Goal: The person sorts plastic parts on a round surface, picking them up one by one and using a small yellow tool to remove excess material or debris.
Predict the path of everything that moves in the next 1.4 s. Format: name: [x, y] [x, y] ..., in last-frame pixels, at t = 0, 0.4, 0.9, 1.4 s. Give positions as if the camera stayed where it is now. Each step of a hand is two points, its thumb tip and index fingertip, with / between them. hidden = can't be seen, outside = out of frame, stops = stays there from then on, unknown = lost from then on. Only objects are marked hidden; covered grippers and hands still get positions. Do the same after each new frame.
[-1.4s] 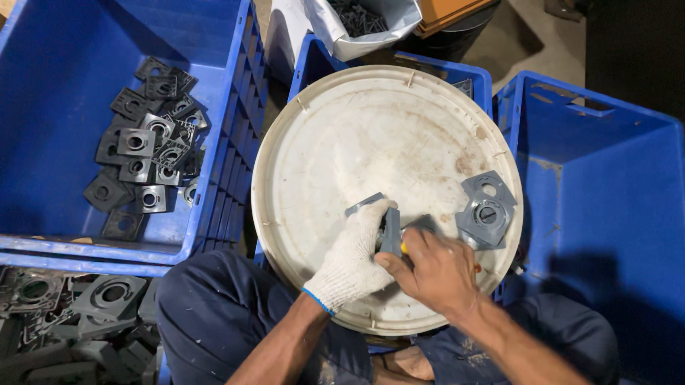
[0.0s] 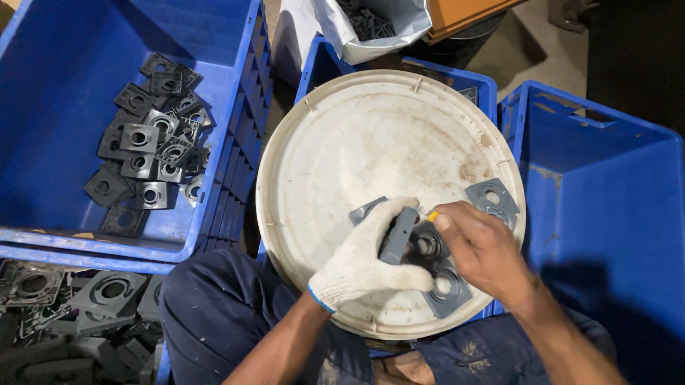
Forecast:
gray square plastic part: [398, 235] [401, 238] [400, 238] [414, 245]
small yellow trimming tool: [432, 216] [414, 255] [431, 229] [439, 252]
left hand: [425, 287]/[412, 203] [422, 299]/[409, 205] stops
right hand: [442, 218]/[435, 214] [433, 265]/[418, 252] [438, 240]/[429, 232] [414, 253]/[413, 256]

